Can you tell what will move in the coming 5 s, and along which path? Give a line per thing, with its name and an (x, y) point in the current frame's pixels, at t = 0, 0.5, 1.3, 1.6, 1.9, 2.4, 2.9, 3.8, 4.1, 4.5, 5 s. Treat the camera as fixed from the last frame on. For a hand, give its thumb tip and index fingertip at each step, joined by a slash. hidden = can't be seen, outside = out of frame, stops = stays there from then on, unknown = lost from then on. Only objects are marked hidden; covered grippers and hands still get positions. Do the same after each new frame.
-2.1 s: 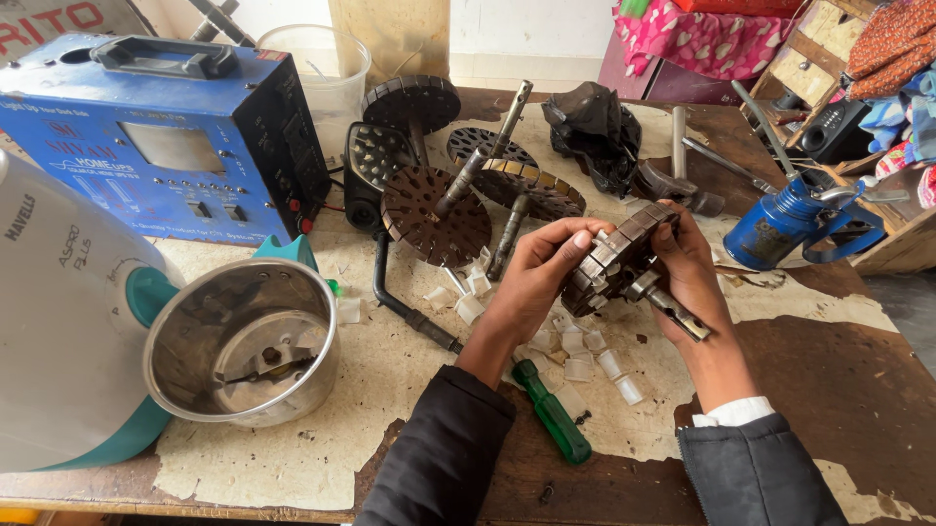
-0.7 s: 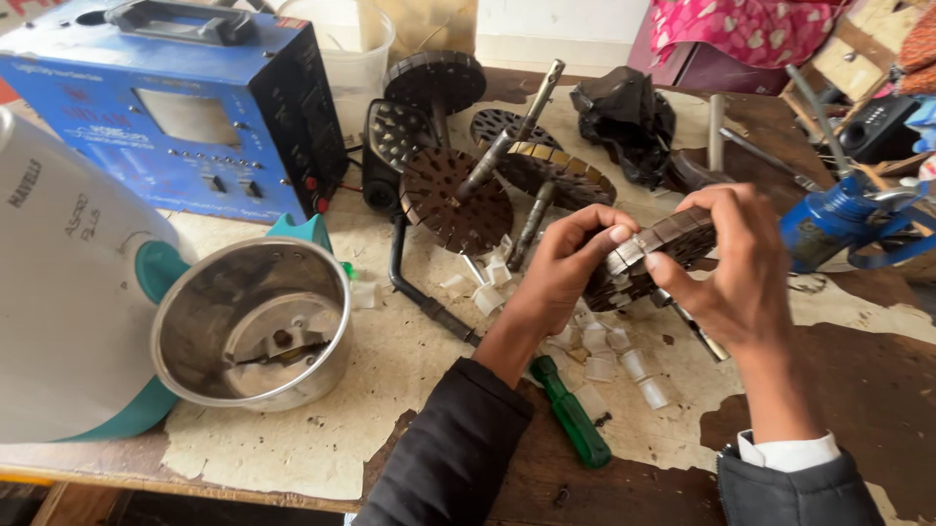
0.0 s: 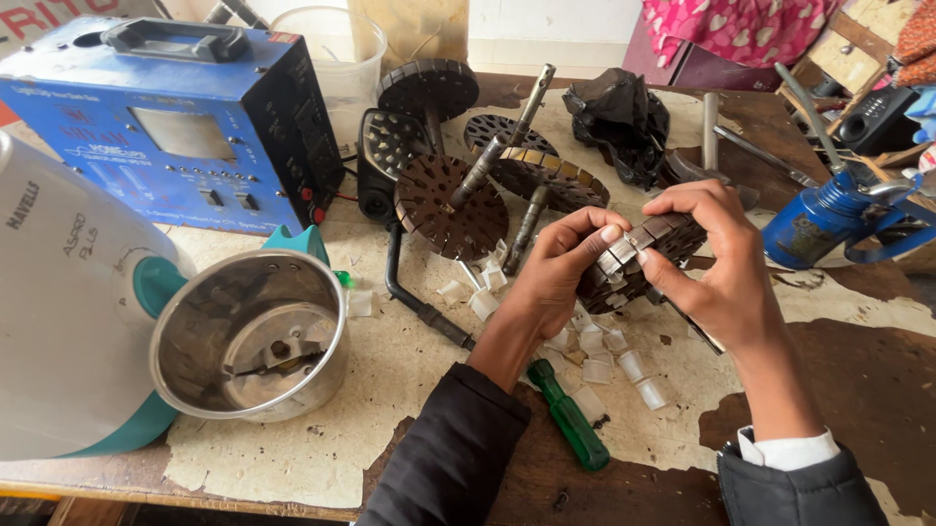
slotted metal fan stator with shaft: (641, 262) (644, 263) (644, 264) (645, 268) (638, 263) (621, 255) (612, 261) (605, 246) (595, 248) (622, 251) (622, 248)
left hand: (615, 229)/(624, 229) (617, 229)/(627, 228) (618, 228)/(629, 228) (620, 239)/(630, 240) (614, 232)/(625, 229) (629, 258)/(624, 238) (595, 230)/(612, 234) (578, 215)/(596, 208) (570, 220)/(577, 201) (592, 218)/(603, 211) (604, 229)/(606, 234)
right hand: (644, 256)/(656, 215) (640, 254)/(659, 217) (646, 256)/(663, 217) (647, 268)/(668, 231) (641, 263)/(667, 227) (614, 262)/(650, 237) (597, 267)/(626, 247) (583, 246)/(615, 233) (578, 249)/(603, 237) (600, 258)/(636, 240) (604, 262)/(631, 236)

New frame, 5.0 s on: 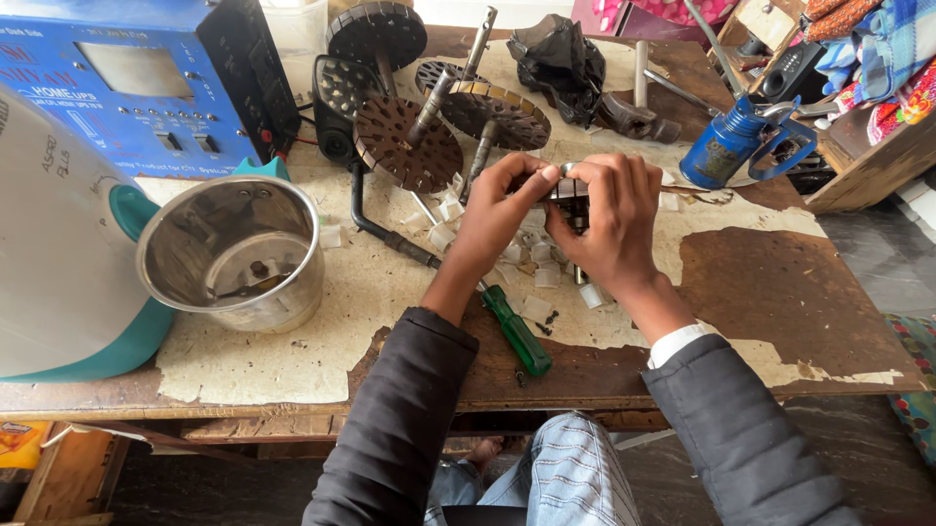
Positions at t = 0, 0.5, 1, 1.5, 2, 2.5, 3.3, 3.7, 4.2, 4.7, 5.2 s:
slotted metal fan stator with shaft: (567, 187) (558, 195) (580, 188) (563, 199) (562, 201) (556, 205) (559, 205) (572, 197) (590, 200) (589, 195) (581, 202)
left hand: (551, 170)/(554, 177) (536, 167)/(543, 183) (563, 194)/(562, 180) (545, 182)/(547, 186) (545, 181)/(547, 186) (539, 187)/(526, 196) (541, 184)/(544, 192) (544, 178)/(563, 177) (563, 205)/(588, 177) (581, 212)/(582, 196) (531, 173)/(550, 161)
right hand: (553, 200)/(573, 172) (544, 203)/(565, 179) (569, 195)/(604, 176) (551, 209)/(575, 181) (550, 209)/(574, 182) (542, 215)/(565, 186) (541, 212)/(568, 186) (560, 206)/(591, 179) (574, 222)/(609, 171) (594, 208)/(627, 131) (588, 222)/(622, 138)

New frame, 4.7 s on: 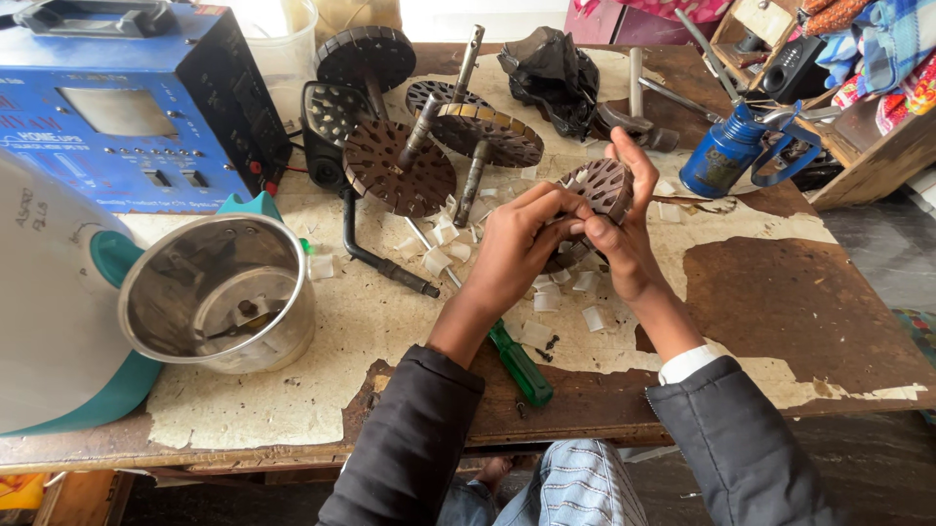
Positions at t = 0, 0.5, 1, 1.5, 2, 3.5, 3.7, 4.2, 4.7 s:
left hand: (580, 224)/(581, 209) (528, 187)/(546, 175) (498, 179)/(492, 129) (593, 245)/(587, 197) (561, 197)/(562, 177) (550, 217)/(582, 169) stops
right hand: (593, 221)/(624, 140) (588, 235)/(619, 147) (606, 206)/(621, 138) (634, 200)/(623, 139) (568, 213)/(589, 166) (594, 207)/(606, 204) (592, 208)/(602, 208) (596, 203)/(604, 206) (593, 206)/(599, 212)

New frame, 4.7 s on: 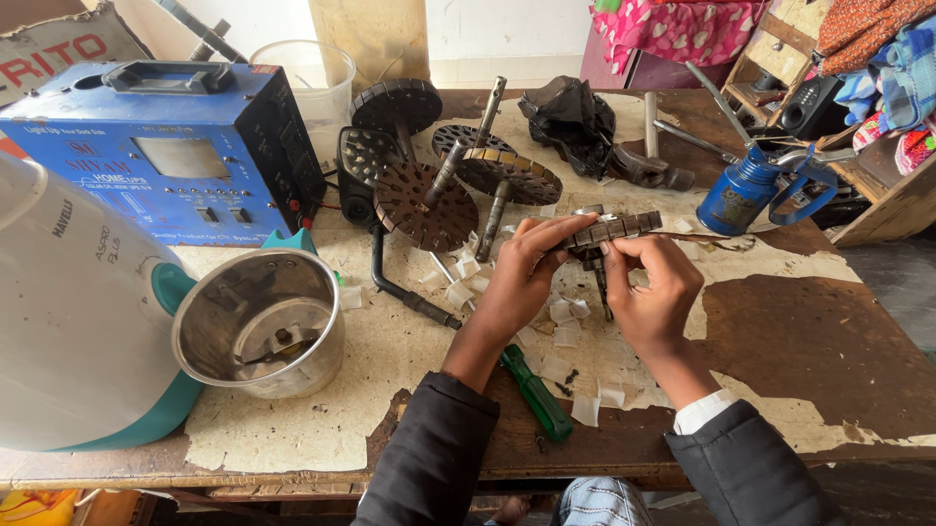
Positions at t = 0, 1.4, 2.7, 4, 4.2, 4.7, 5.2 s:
slotted metal fan stator with shaft: (604, 232) (602, 232) (584, 236) (567, 253) stops
left hand: (566, 257)/(596, 213) (558, 258)/(587, 215) (583, 254)/(578, 215) (544, 235)/(550, 245) (544, 233)/(550, 244) (546, 227)/(552, 237) (546, 225)/(552, 234)
right hand: (611, 242)/(617, 248) (600, 245)/(611, 247) (595, 249)/(609, 219) (573, 269)/(580, 232) (570, 269)/(579, 232) (571, 268)/(582, 234) (585, 266)/(585, 230)

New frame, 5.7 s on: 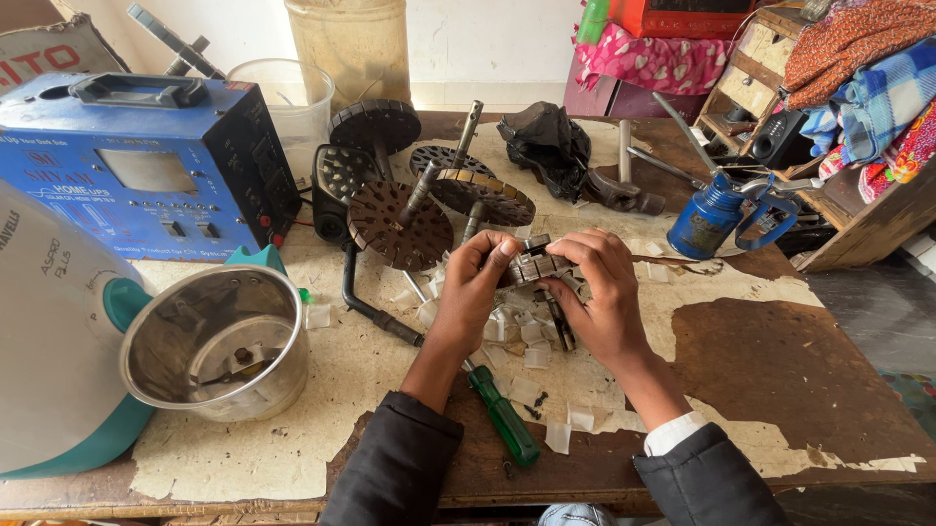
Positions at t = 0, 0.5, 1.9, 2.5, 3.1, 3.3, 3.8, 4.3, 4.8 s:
slotted metal fan stator with shaft: (538, 267) (541, 267) (557, 255) stops
left hand: (510, 239)/(520, 252) (509, 243)/(514, 242) (553, 282)/(558, 232) (552, 278)/(547, 242) (551, 277)/(550, 240) (552, 280)/(549, 240) (551, 277)/(547, 240) (545, 274)/(537, 248) (533, 268)/(535, 241)
right hand: (541, 282)/(553, 248) (546, 276)/(559, 246) (568, 269)/(582, 264) (562, 271)/(574, 274) (564, 271)/(572, 275) (564, 274)/(573, 277) (566, 268)/(571, 271) (567, 262)/(590, 267) (563, 261)/(589, 228)

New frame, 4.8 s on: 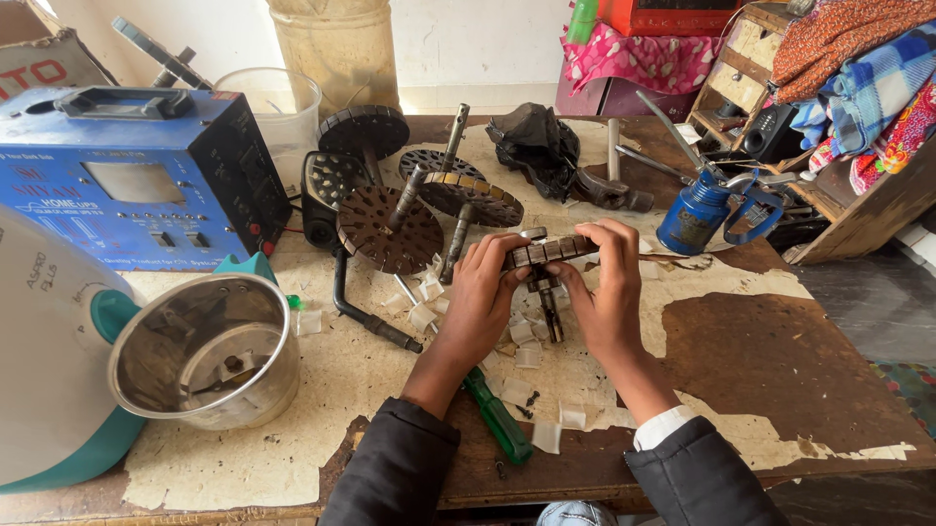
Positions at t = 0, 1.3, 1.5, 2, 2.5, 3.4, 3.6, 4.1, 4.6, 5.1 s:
left hand: (525, 268)/(526, 241) (558, 280)/(544, 246) (542, 254)/(555, 236) (543, 269)/(534, 261) (509, 249)/(498, 234) (534, 268)/(550, 258) (533, 268)/(544, 260) (540, 266)/(547, 252) (533, 259)/(548, 243) (523, 253)/(539, 238)
right hand: (556, 260)/(580, 227) (551, 264)/(593, 225) (579, 259)/(597, 200) (565, 271)/(568, 199) (566, 279)/(569, 204) (570, 271)/(596, 248) (567, 279)/(571, 281) (570, 290)/(571, 275) (573, 276)/(572, 272) (563, 272)/(563, 276)

